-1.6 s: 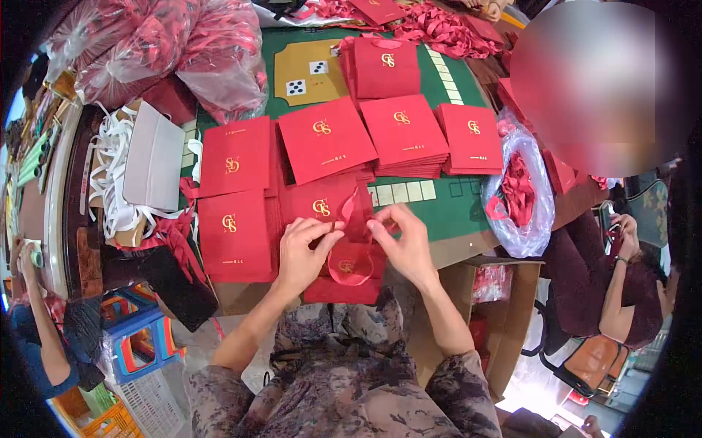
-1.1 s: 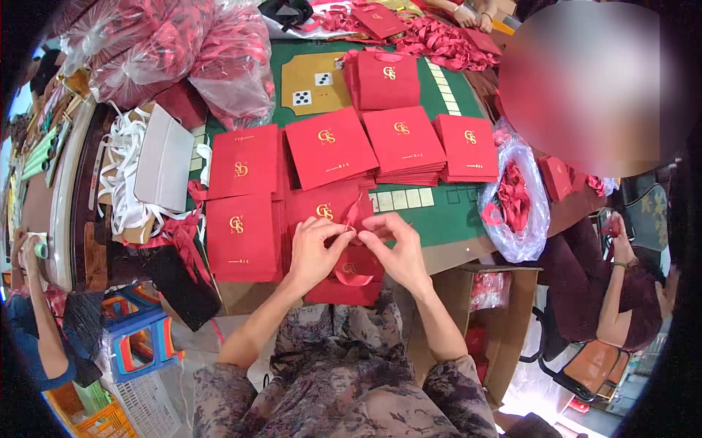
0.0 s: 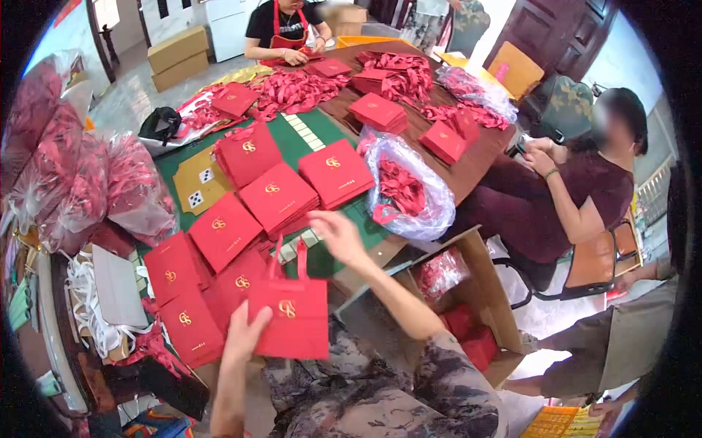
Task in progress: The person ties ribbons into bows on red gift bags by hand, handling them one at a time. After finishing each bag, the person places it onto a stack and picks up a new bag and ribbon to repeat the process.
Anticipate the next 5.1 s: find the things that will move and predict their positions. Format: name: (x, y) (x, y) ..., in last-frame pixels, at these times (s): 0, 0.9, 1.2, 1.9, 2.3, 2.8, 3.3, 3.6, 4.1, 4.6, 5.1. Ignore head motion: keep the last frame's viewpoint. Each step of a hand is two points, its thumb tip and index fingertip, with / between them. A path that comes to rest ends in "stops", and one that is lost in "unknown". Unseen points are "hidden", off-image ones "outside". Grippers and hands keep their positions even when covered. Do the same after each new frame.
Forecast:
red gift bag with gold logo: (288, 319) (246, 153) (243, 162) stops
red satin ribbon: (292, 247) (223, 133) (220, 144) stops
red gift bag with gold logo: (241, 283) (241, 283) (241, 283) (241, 283) (241, 283) (263, 300) (271, 315) (277, 316) (285, 320) (289, 326) (286, 328)
red satin ribbon: hidden (368, 221) (347, 252) (292, 328) (313, 331) (314, 330) (312, 326) (316, 326) (319, 328) (316, 320) (309, 322)
left hand: (267, 309)/(267, 297) (235, 156)/(214, 145) (313, 283)/(309, 260) (266, 305)/(258, 297) (241, 283)/(217, 277) (270, 288)/(251, 271) (268, 295)/(261, 285) (277, 295)/(272, 287) (279, 305)/(276, 295) (294, 312)/(286, 307) (291, 317)/(288, 313)
right hand: (313, 223)/(312, 217) (373, 223)/(370, 225) (302, 285)/(299, 281) (294, 300)/(300, 300) (277, 291)/(280, 286) (289, 293)/(290, 289) (281, 290)/(284, 287) (288, 294)/(291, 290) (285, 298)/(287, 298) (285, 292)/(281, 289) (296, 305)/(291, 304)

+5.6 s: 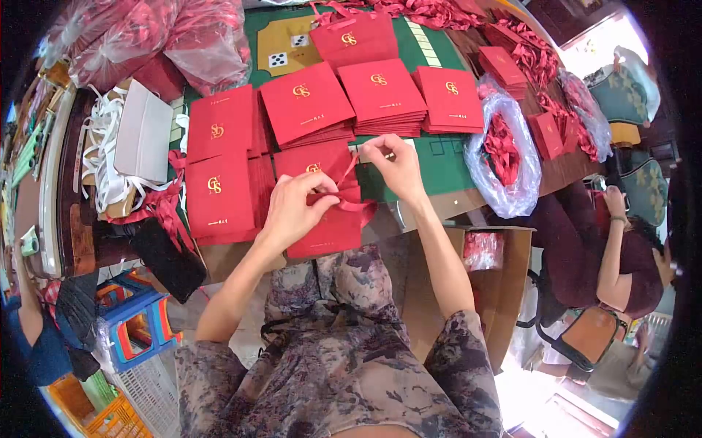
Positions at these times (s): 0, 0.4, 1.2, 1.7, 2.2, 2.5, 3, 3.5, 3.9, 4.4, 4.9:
red gift bag with gold logo: (325, 222) (318, 207) (313, 209) (313, 209) (319, 215) (330, 228) (334, 231) (343, 220) (344, 215) (341, 234) (338, 240)
red satin ribbon: (351, 197) (344, 178) (345, 192) (343, 187) (351, 186) (358, 194) (356, 195) (345, 189) (346, 187) (354, 228) (341, 215)
left hand: (334, 200)/(329, 192) (326, 174)/(321, 163) (331, 232)/(331, 223) (313, 221)/(316, 216) (301, 196)/(297, 175) (316, 209)/(312, 196) (309, 207)/(307, 202) (310, 210)/(309, 206) (310, 208)/(309, 203) (329, 226)/(327, 217) (328, 222)/(320, 212)
right hand: (367, 149)/(368, 150) (366, 236)/(364, 224) (341, 246)/(345, 236) (326, 225)/(328, 216) (335, 209)/(332, 202) (330, 211)/(329, 205) (324, 216)/(329, 211) (322, 214)/(329, 212) (320, 210)/(327, 205) (339, 210)/(339, 204) (339, 179)/(340, 181)

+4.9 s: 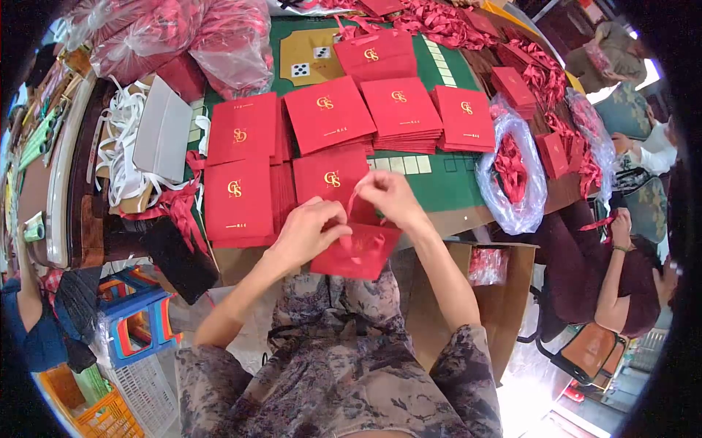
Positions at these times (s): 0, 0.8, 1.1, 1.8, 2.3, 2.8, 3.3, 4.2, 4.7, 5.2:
red gift bag with gold logo: (355, 250) (345, 237) (349, 235) (350, 241) (371, 223) (380, 243) (359, 247) (356, 218) (352, 230) (349, 240)
red satin ribbon: (360, 226) (369, 195) (363, 186) (362, 189) (382, 193) (409, 177) (392, 194) (378, 171) (367, 177) (361, 174)
left hand: (348, 232)/(340, 222) (344, 190)/(341, 183) (351, 188)/(348, 181) (358, 193)/(356, 194) (355, 229)/(331, 179) (349, 249)/(359, 222) (332, 248)/(331, 223) (361, 203)/(363, 174) (359, 219)/(359, 197) (349, 212)/(356, 201)
right hand: (358, 191)/(360, 193) (389, 204)/(393, 196) (375, 193)/(379, 187) (363, 189)/(358, 181) (396, 166)/(390, 166) (412, 148)/(411, 147) (488, 176)/(489, 173) (391, 215)/(393, 206) (378, 224)/(381, 220) (370, 222)/(375, 221)

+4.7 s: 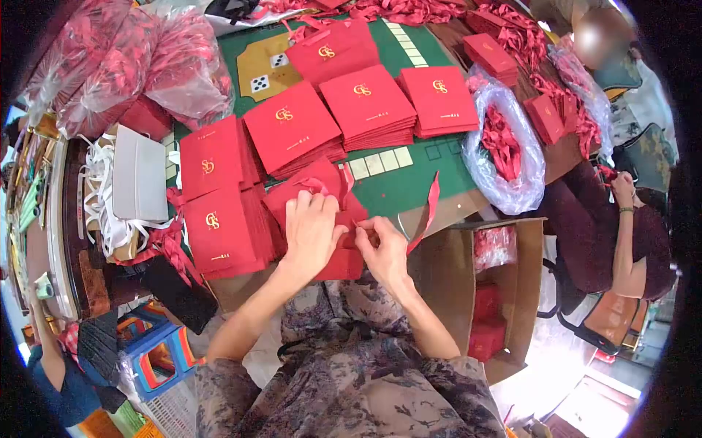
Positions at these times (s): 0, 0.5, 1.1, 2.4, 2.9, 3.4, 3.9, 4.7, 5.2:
red gift bag with gold logo: (332, 243) (332, 253) (342, 251) (352, 257) (338, 255) (327, 235) (308, 230) (302, 233) (309, 233)
red satin ribbon: (338, 186) (331, 183) (336, 185) (344, 202) (337, 201) (324, 190) (312, 179) (305, 177) (312, 177)
red satin ribbon: (426, 218) (423, 221) (421, 219) (409, 251) (379, 234) (370, 209) (343, 200) stops
left hand: (340, 229)/(335, 207) (329, 223)/(335, 211) (340, 232)/(345, 224) (359, 252)/(359, 243) (341, 237)/(336, 227) (325, 202)/(319, 186) (353, 234)/(356, 209) (290, 228)/(275, 202) (291, 224)/(286, 204)
right hand: (361, 231)/(363, 226) (352, 231)/(357, 229) (351, 229)/(359, 227) (362, 242)/(362, 235) (386, 181)/(385, 173) (423, 220)/(430, 216) (358, 209)/(347, 212) (325, 227)/(323, 216) (308, 221)/(309, 212)

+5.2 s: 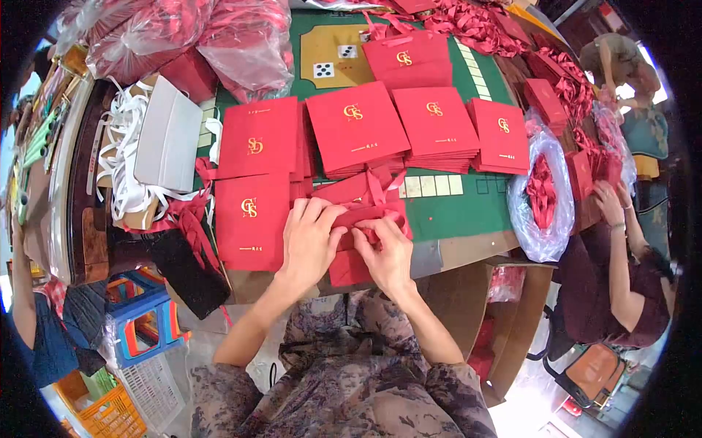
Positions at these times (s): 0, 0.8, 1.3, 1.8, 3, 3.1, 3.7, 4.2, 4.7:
red gift bag with gold logo: (361, 245) (378, 240) (382, 235) (381, 235) (384, 274) (384, 274) (382, 276) (381, 263) (387, 261)
red satin ribbon: (374, 187) (374, 189) (376, 189) (381, 189) hidden hidden hidden (396, 210) hidden
red satin ribbon: (395, 217) (396, 218) (393, 217) (405, 218) (406, 287) (407, 287) (404, 269) (407, 247) (402, 247)
left hand: (339, 230)/(340, 209) (338, 224)/(344, 219) (339, 223)/(343, 217) (345, 217)/(349, 211) (361, 242)/(378, 237) (360, 240)/(379, 238) (373, 243)/(375, 239) (371, 209)/(361, 207) (375, 209)/(358, 214)
right hand: (358, 231)/(362, 222) (351, 234)/(360, 231) (351, 232)/(361, 231) (361, 235)/(366, 225) (386, 234)/(379, 235) (383, 231)/(376, 234) (391, 191)/(383, 195) (432, 190)/(429, 190) (407, 201)/(408, 205)

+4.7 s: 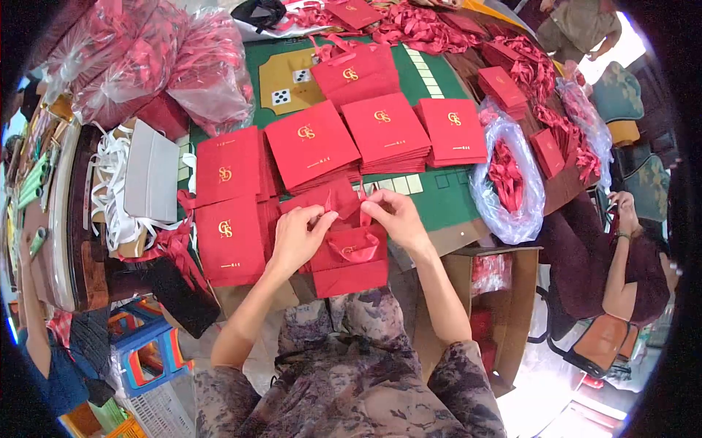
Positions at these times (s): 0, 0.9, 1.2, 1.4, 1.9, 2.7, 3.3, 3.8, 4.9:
red gift bag with gold logo: (349, 262) (340, 264) (341, 267) (356, 254) (370, 267) (354, 72) (362, 72) (367, 76) (367, 76)
red satin ribbon: hidden hidden hidden hidden (393, 199) (345, 42) (354, 44) (357, 52) (357, 52)
red satin ribbon: (356, 245) (350, 249) (353, 254) (368, 230) (398, 200) (348, 44) (359, 46) (363, 53) (363, 53)
red satin ribbon: hidden hidden hidden hidden hidden hidden hidden (502, 163) (377, 282)
left hand: (334, 216)/(321, 223) (340, 218)/(337, 216) (350, 229)/(342, 220) (341, 253)/(318, 202) (357, 282)/(358, 252) (334, 77)/(326, 68) (338, 79)/(305, 68) (322, 207)/(315, 181) (366, 268)/(373, 261)
right hand: (364, 205)/(366, 209) (356, 219)/(359, 208) (352, 208)/(348, 202) (379, 190)/(373, 194) (406, 168)/(404, 169) (454, 237)/(450, 229) (488, 209)/(489, 198) (494, 173)/(496, 170) (382, 275)/(386, 256)

